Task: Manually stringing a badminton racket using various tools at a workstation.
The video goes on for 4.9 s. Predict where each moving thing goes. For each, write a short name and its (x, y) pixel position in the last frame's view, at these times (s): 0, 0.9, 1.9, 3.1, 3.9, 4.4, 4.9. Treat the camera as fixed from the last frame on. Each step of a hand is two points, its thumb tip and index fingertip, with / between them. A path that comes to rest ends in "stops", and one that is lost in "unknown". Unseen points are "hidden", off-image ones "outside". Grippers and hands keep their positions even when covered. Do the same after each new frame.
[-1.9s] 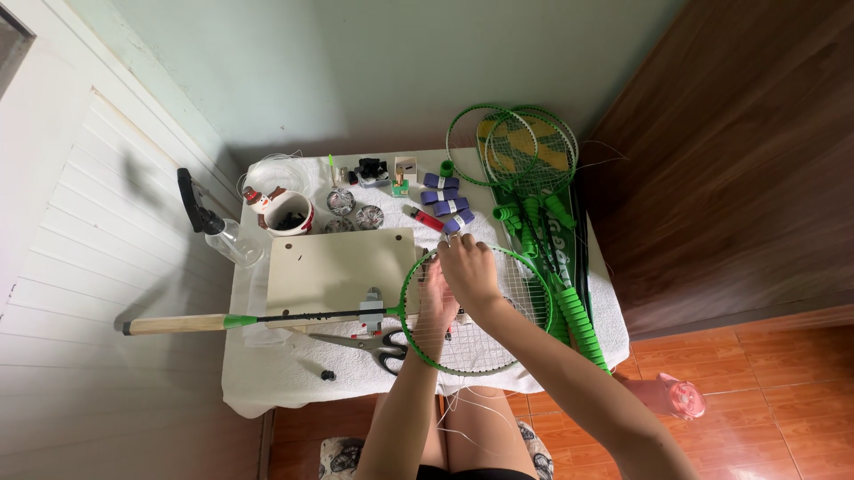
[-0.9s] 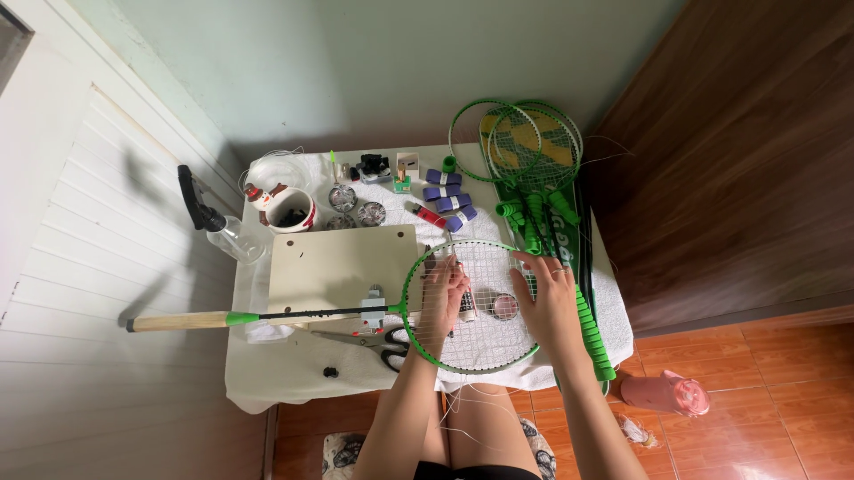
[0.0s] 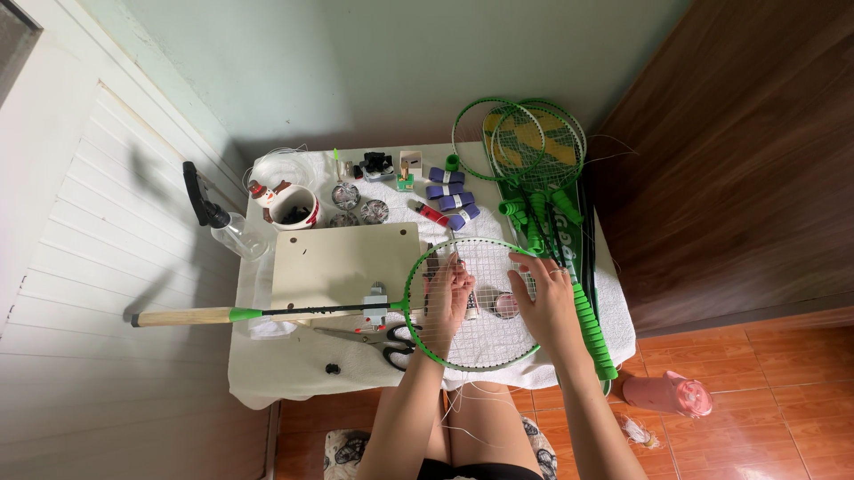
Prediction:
white racket string: (451, 264) (451, 260) (450, 243) (468, 193) (542, 186) (451, 213) (517, 192)
left hand: (451, 260)/(456, 261) (450, 259)/(456, 260) (447, 255)/(449, 264) (383, 254)/(387, 255) (417, 254)/(409, 265) stops
right hand: (511, 277)/(513, 255) (510, 277)/(511, 256) (446, 245)/(449, 243) (487, 165)/(482, 166) (618, 155)/(650, 155) (450, 216)/(447, 207) (585, 157)/(598, 161)

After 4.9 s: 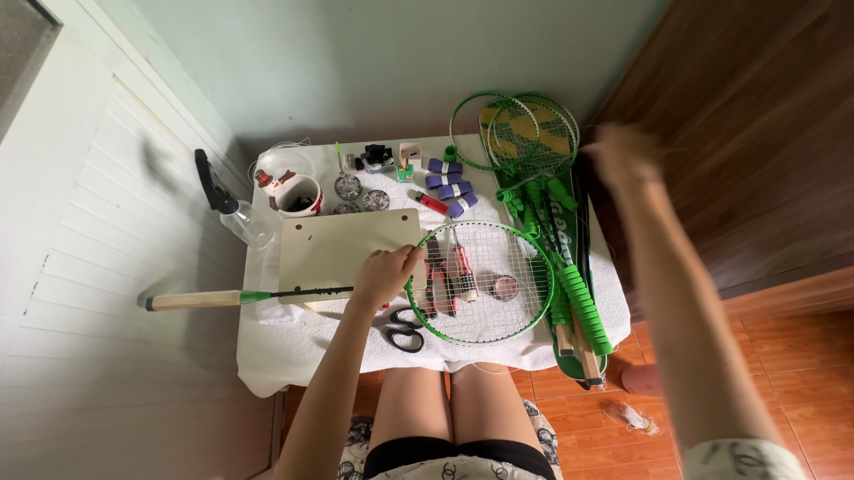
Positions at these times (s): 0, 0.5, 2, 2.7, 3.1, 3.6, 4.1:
white racket string: (520, 184) (482, 186) (431, 198) (455, 194) stops
left hand: (418, 252)/(414, 258) (421, 255)/(416, 265) (425, 256)/(419, 264) (423, 258)/(415, 254) (449, 318)/(459, 314) (448, 307)/(461, 303) (445, 287)/(458, 279)
right hand: (587, 148)/(601, 151) (494, 183)/(490, 171) (434, 209)/(430, 221) (457, 196)/(462, 212) stops

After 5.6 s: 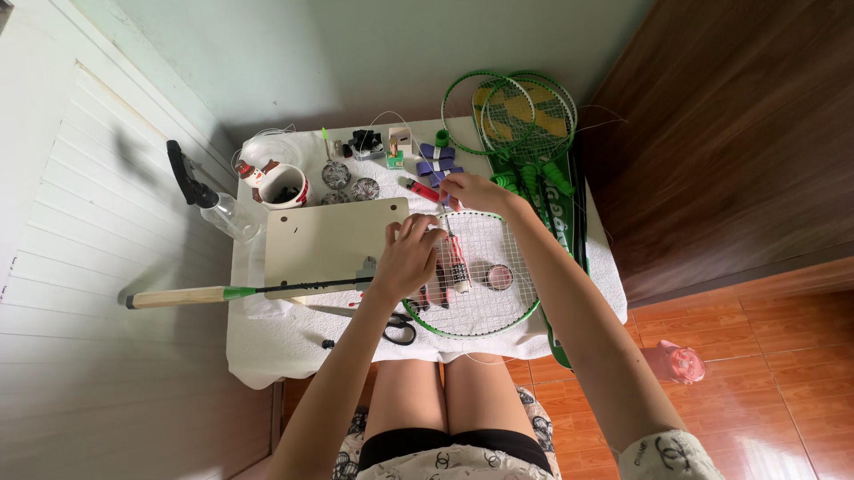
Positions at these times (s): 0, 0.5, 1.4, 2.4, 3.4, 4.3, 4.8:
white racket string: (439, 183) (441, 182) (436, 193) stops
left hand: (431, 252)/(442, 239) (432, 273)/(447, 269) (399, 350)/(406, 345) (416, 246)/(439, 222) stops
right hand: (443, 184)/(445, 201) (445, 184)/(444, 197) (439, 199)/(436, 203) (443, 206)/(444, 213) (446, 204)/(444, 213) (443, 208)/(442, 209) (436, 209)/(439, 206)

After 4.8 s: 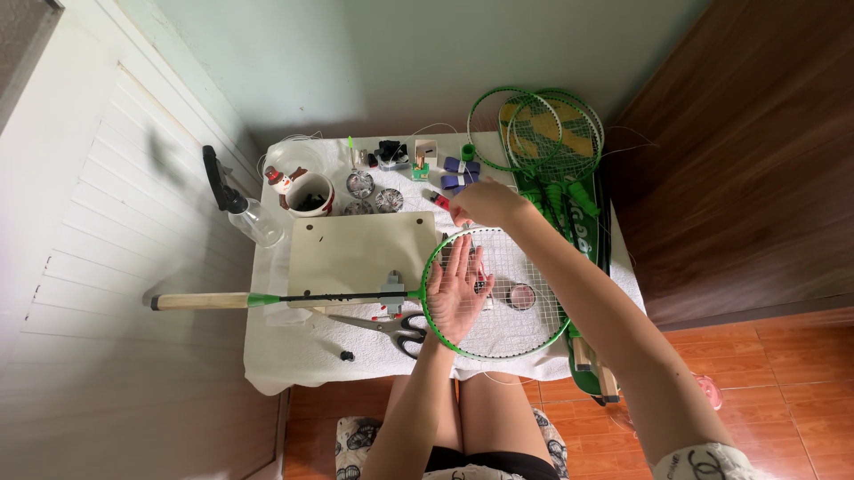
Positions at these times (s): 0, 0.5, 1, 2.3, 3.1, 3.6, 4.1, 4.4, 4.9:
left hand: (435, 263)/(460, 237) (434, 264)/(459, 237) (433, 265)/(455, 239) (429, 266)/(449, 246) (429, 265)/(453, 243) (424, 281)/(447, 252) (424, 282)/(451, 256) stops
right hand: (458, 224)/(461, 222) (461, 225)/(463, 226) (463, 225)/(463, 224) (455, 234)/(454, 227) (454, 256)/(450, 253) (456, 252)/(463, 244) (457, 256)/(461, 247) (443, 264)/(442, 257) (444, 261)/(446, 256)

